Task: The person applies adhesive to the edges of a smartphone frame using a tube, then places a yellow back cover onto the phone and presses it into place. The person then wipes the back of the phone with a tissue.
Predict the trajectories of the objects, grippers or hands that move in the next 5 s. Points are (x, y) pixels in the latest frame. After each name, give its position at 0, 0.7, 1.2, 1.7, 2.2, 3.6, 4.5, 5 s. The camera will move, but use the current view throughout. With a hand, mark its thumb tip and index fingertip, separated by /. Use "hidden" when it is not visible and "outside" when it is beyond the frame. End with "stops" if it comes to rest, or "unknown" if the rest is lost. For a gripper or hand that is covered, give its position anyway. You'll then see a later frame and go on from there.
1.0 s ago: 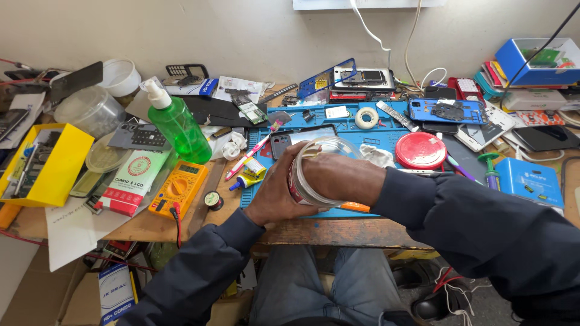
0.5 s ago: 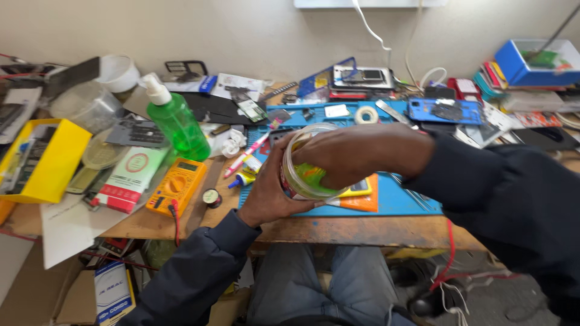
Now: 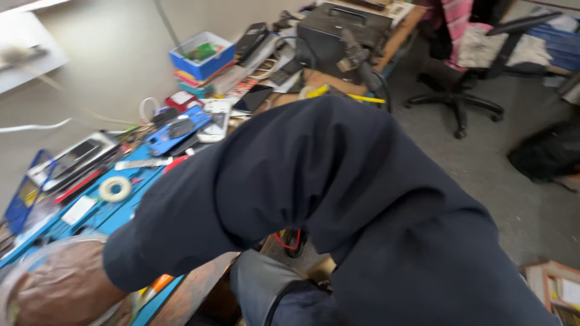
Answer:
clear plastic jar with red label: (50, 283) (73, 226) (20, 260) (10, 259) outside outside stops
bunch of green rubber bands: hidden hidden hidden outside (57, 232) (94, 256) stops
yellow-backed smartphone: (77, 307) (77, 307) (77, 307) (77, 307) (77, 307) (91, 298) (52, 296) (33, 312)
single yellow-green rubber band: hidden hidden hidden hidden hidden (190, 216) (158, 225) (138, 231)
left hand: (118, 298)/(49, 279) (116, 251)/(35, 213) (88, 270)/outside (73, 271)/outside (3, 274)/outside (137, 296)/(106, 270) (105, 260)/(95, 255) (66, 260)/(71, 251)
right hand: (43, 322)/(42, 319) (96, 236)/(70, 233) (71, 251)/(27, 261) (8, 210)/outside (110, 204)/(95, 199) (199, 207)/(196, 208) (129, 294)/(124, 251) (140, 247)/(129, 239)

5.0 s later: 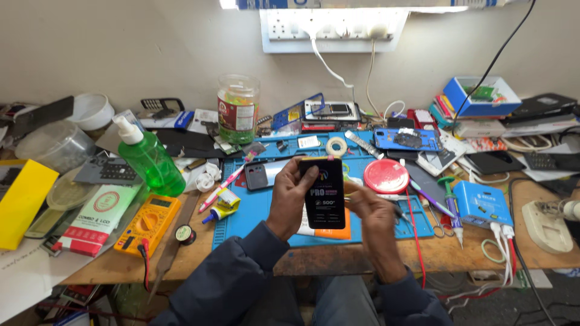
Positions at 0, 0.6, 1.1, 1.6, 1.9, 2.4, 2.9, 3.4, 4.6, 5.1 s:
yellow-backed smartphone: (324, 194) (327, 185) (324, 185) (324, 186) (321, 181) (303, 163) (286, 152) (269, 142) (323, 225) (264, 196)
single yellow-green rubber band: (354, 183) (368, 154) (342, 164) (339, 165) (337, 160) (314, 162) (291, 136) (316, 204) (353, 211) (275, 194)
left hand: (316, 167)/(319, 164) (328, 171)/(325, 157) (336, 163)/(331, 163) (334, 166)/(341, 159) (330, 156)/(330, 148) (296, 124)/(295, 118) (297, 150)/(286, 141) (267, 137)/(272, 135) (324, 241)/(318, 207) (260, 200)/(260, 174)
right hand: (347, 195)/(343, 183) (374, 160)/(374, 154) (346, 176)/(345, 167) (345, 176)/(342, 168) (341, 175)/(344, 168) (325, 203)/(321, 202) (329, 244)/(335, 225) (430, 297)/(395, 283) (421, 198)/(344, 197) (357, 169)/(357, 166)

